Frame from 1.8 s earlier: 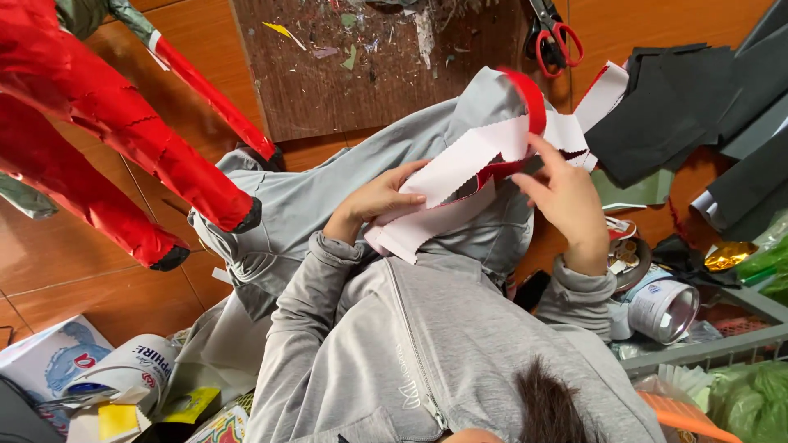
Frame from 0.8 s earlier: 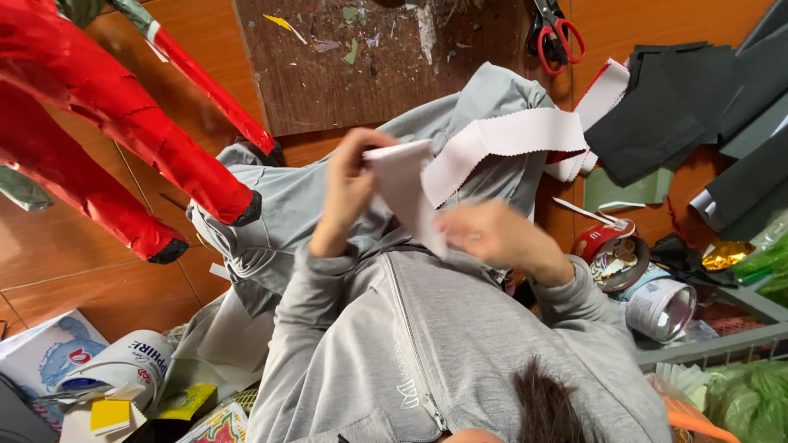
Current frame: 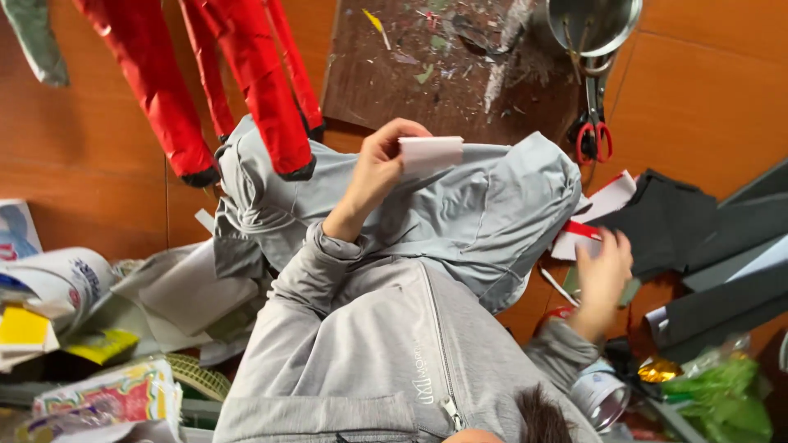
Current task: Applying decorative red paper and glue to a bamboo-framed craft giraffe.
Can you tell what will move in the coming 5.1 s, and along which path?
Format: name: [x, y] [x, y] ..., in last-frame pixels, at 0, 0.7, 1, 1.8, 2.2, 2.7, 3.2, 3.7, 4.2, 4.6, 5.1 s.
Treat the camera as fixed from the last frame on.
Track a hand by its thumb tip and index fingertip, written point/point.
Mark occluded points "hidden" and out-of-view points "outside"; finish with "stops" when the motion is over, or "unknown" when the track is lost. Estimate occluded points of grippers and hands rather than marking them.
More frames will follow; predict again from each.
bunch of long red-and-white paper strips: [589, 226] [611, 232] stops
stack of zigzag-edged red-and-white paper strips: [430, 154] [427, 163] [438, 163] [446, 114] [438, 159] [433, 151] [442, 183] [449, 176] [399, 156] [400, 154] [411, 162]
red-handled scissors: [593, 126] [593, 126] [593, 126] [594, 129] [612, 191] [489, 243] [470, 226] [499, 170] [414, 230] [479, 204] [480, 214]
left hand: [419, 150]/[424, 138] [420, 151]/[424, 146] [422, 175]/[433, 140] [390, 107]/[396, 73] [418, 148]/[416, 135] [420, 158]/[423, 116] [431, 192]/[449, 171] [433, 187]/[456, 158] [389, 123]/[425, 130] [400, 142]/[414, 141] [410, 165]/[419, 163]
right hand: [579, 247]/[602, 230] [445, 151]/[439, 147] [453, 154]/[452, 153] [597, 154]/[613, 124] [577, 207]/[596, 187] [511, 280]/[463, 246] [507, 243]/[450, 234] [459, 189]/[478, 166] [425, 235]/[415, 216] [486, 227]/[457, 208] [510, 233]/[452, 216]

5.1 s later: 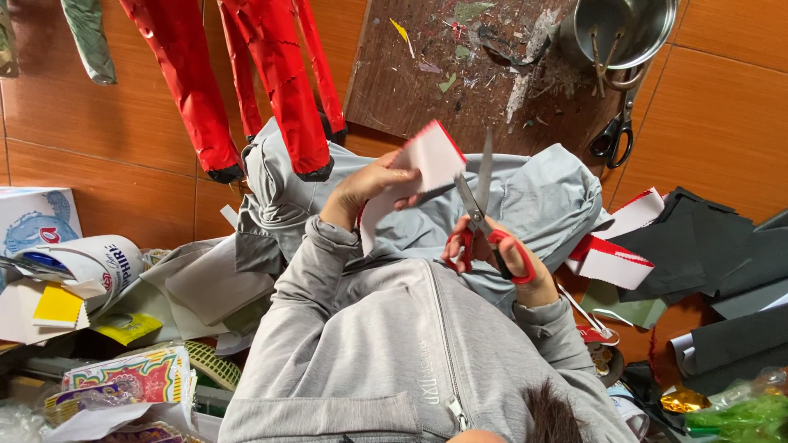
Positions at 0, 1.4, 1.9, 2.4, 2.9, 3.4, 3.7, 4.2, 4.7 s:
stack of zigzag-edged red-and-white paper strips: [416, 170] [469, 104] [464, 105] [482, 103] stops
red-handled scissors: [481, 225] [558, 136] stops
thin wooden glue brush: [611, 54] [611, 54] [628, 80] [645, 77] [532, 120] [436, 116] [461, 180] [482, 159] [434, 81]
left hand: [417, 173]/[426, 172] [436, 148]/[435, 135] [428, 136]/[428, 139] [429, 147]/[435, 137] [432, 146]/[433, 128] [432, 154]/[437, 144] [428, 143]/[438, 141] [427, 140]/[442, 138] [427, 140]/[434, 139]
right hand: [509, 245]/[454, 226] [527, 46]/[517, 22] [630, 98]/[628, 100] [637, 97]/[635, 99] [528, 123]/[531, 108] [467, 144]/[460, 133] [492, 211]/[487, 202] [501, 198]/[496, 181] [456, 119]/[447, 98]

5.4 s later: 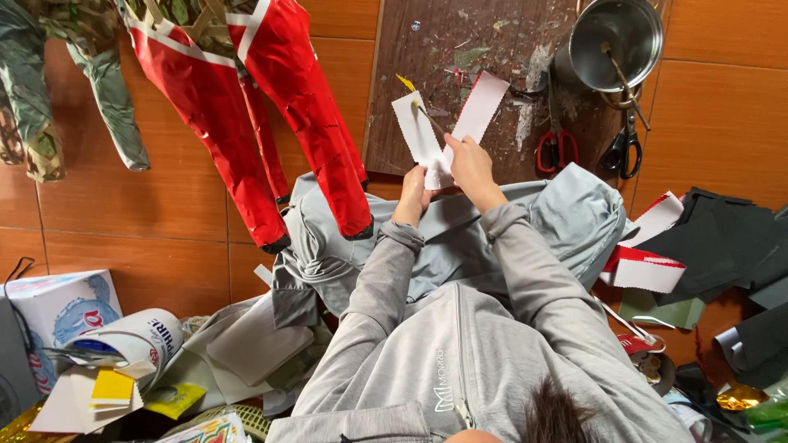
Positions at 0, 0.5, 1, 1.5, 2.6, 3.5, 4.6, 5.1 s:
single red paper strip with white back: [419, 135] [424, 136] [426, 139] [441, 146] [106, 386] [87, 126] [72, 146] [131, 113]
thin wooden glue brush: [431, 121] [427, 127] [495, 108] [573, 84] stops
left hand: [426, 166]/[435, 162] [428, 166]/[436, 161] [422, 160]/[433, 156] [422, 136]/[438, 122] [203, 218]/[195, 207] [100, 67]/[124, 77] [123, 100]/[170, 66] [111, 120]/[126, 108]
right hand: [459, 153]/[444, 135] [459, 157]/[446, 144] [502, 100]/[497, 90] [529, 130]/[532, 110] [353, 87]/[336, 65] [285, 11]/[281, 27] [281, 57]/[266, 0] [381, 131]/[382, 121]

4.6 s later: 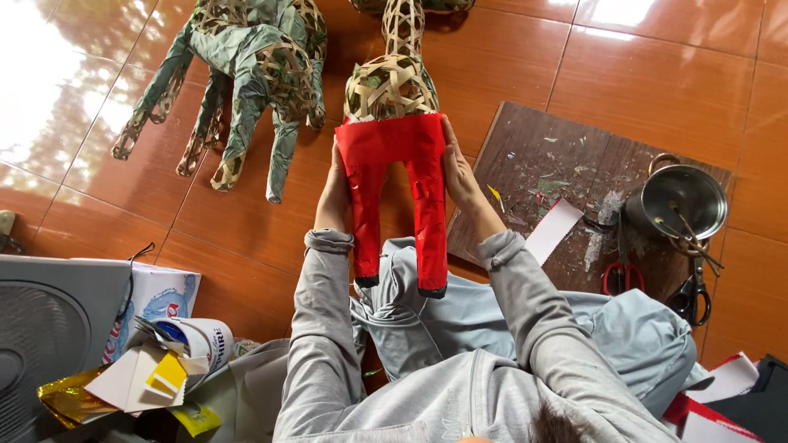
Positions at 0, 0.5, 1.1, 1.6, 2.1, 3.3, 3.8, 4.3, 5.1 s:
stack of zigzag-edged red-and-white paper strips: [552, 231] [552, 231] [532, 234] stops
single red paper strip with white back: [392, 139] [430, 131] stops
single red paper strip with white back: hidden hidden hidden [512, 233] [483, 235] [474, 233] [471, 231] [477, 233] [478, 232]
thin wooden glue brush: [662, 228] [662, 228] [662, 228] [662, 228] [637, 225] [475, 214] [497, 276] [505, 241] [488, 212]
left hand: [334, 146]/[367, 137] [313, 158]/[321, 155] [493, 256]/[498, 256] [475, 251]/[477, 251] [477, 254]/[476, 240] [473, 259]/[478, 261] [468, 255]/[477, 253] stops
right hand: [450, 145]/[449, 114] [479, 226]/[480, 219] [504, 270]/[511, 255] [497, 258]/[497, 254] [636, 237]/[634, 238] [503, 246]/[496, 233] [528, 317]/[521, 304] [531, 287]/[528, 269] [507, 253]/[498, 232]

